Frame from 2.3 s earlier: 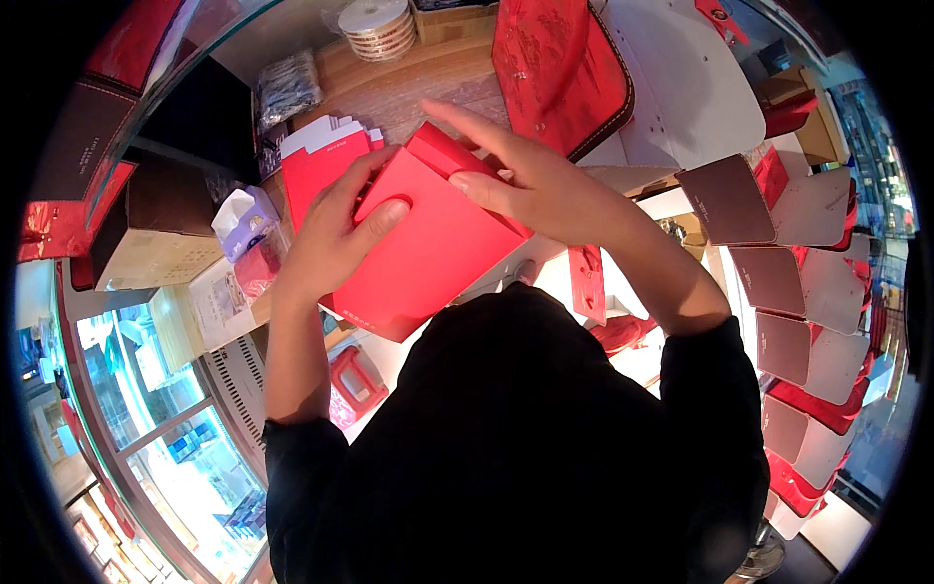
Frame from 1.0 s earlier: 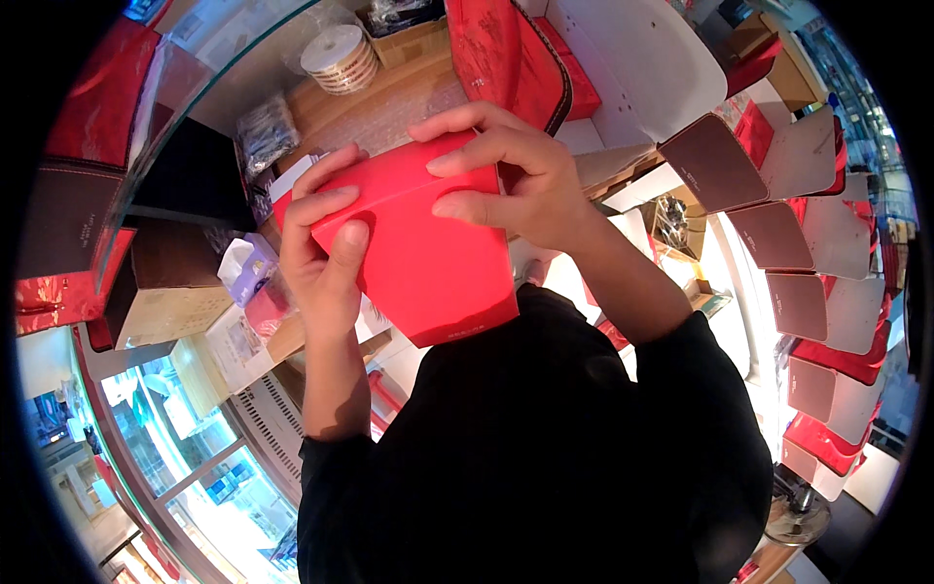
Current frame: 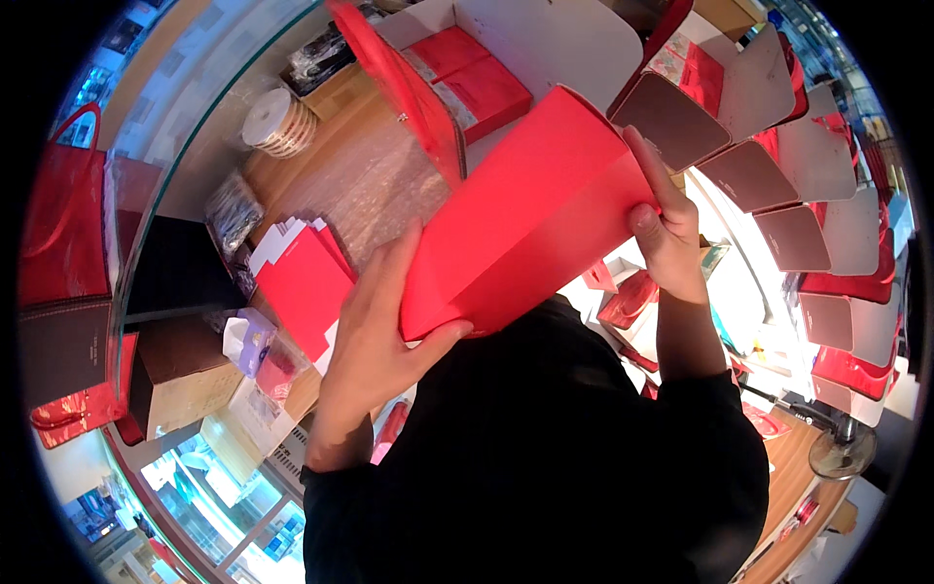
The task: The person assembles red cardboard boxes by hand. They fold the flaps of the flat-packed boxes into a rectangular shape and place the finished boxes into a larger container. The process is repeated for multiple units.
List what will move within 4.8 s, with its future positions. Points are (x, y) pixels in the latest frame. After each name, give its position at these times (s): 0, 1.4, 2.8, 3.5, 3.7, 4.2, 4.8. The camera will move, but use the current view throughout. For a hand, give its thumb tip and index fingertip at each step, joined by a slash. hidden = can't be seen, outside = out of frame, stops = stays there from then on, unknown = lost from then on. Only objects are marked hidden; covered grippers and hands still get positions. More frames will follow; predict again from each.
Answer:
small red cardboard box: (525, 215) (550, 30) (480, 122) (477, 153) (480, 155) (493, 156) (488, 159)
red gift carrier box with handles: (482, 88) (482, 88) (473, 93) (471, 97) (470, 96) (468, 98) (458, 92)
left hand: (464, 329)/(414, 215) (528, 85)/outside (375, 159)/(375, 146) (376, 157)/(375, 147) (378, 155)/(376, 147) (385, 154)/(381, 146) (391, 153)/(385, 146)
right hand: (625, 218)/(615, 130) (595, 92)/outside (522, 128)/(474, 92) (508, 164)/(474, 130) (507, 163)/(474, 130) (504, 143)/(469, 127) (508, 163)/(483, 130)

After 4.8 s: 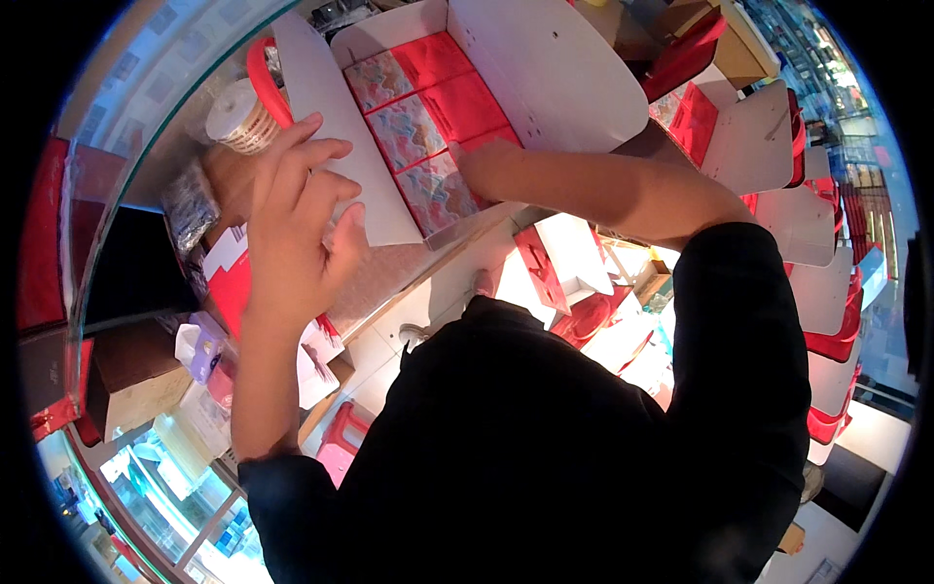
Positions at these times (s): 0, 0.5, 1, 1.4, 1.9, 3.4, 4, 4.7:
small red cardboard box: (457, 182) (446, 176) (434, 178) (427, 175) (584, 219) hidden (532, 527) (529, 452)
red gift carrier box with handles: (435, 128) (437, 105) (498, 96) (525, 119) (568, 155) (560, 506) (553, 510) (549, 416)
left hand: (350, 205)/(343, 196) (364, 206)/(359, 192) (375, 190)/(363, 181) (375, 172)/(363, 167) (342, 163)/(300, 95) (545, 483)/(547, 465) (549, 461)/(554, 444) (489, 394)/(501, 359)
right hand: (477, 193)/(457, 151) (457, 201)/(425, 178) (434, 207)/(406, 181) (431, 198)/(414, 170) (586, 107)/(650, 71) (623, 562)/(628, 551) (587, 565)/(591, 563) (574, 473)/(578, 467)

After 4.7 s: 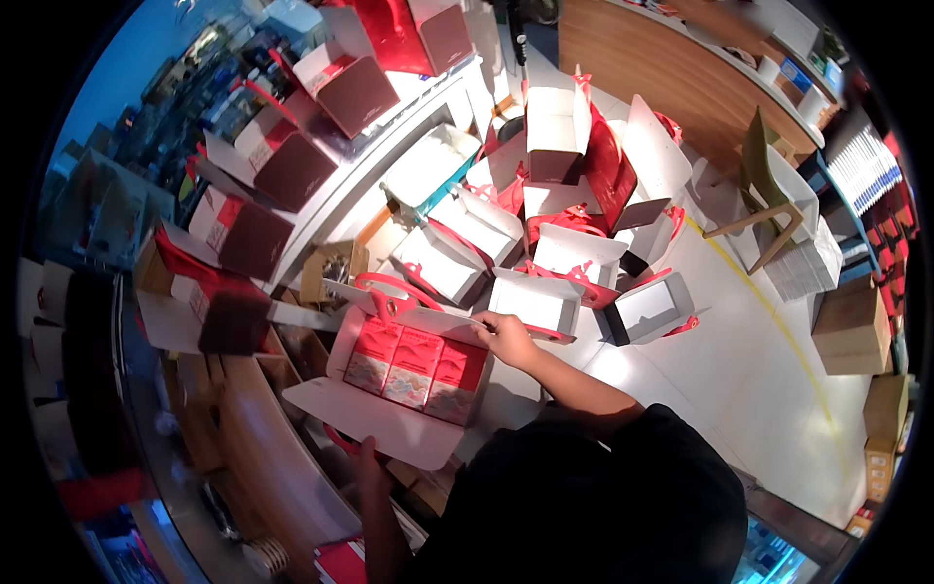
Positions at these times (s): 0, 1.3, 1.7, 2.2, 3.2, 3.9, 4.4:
small red cardboard box: (457, 383) (428, 417) (441, 408) (458, 425) (402, 323) hidden hidden
red gift carrier box with handles: (409, 372) (401, 407) (413, 402) (431, 415) (382, 334) hidden hidden
red gift carrier box with handles: (435, 264) (435, 264) (349, 318) (347, 337) (469, 217) (268, 371) (194, 576)
left hand: (371, 438)/(356, 424) (425, 452)/(429, 457) (453, 454)/(457, 458) (468, 451)/(469, 457) (428, 377)/(433, 387) (367, 424)/(364, 422) (316, 477)/(309, 472)
right hand: (475, 327)/(473, 322) (427, 322)/(427, 310) (419, 321)/(420, 320) (398, 302)/(397, 301) (475, 170)/(478, 173) (240, 346)/(232, 334) (273, 513)/(236, 509)

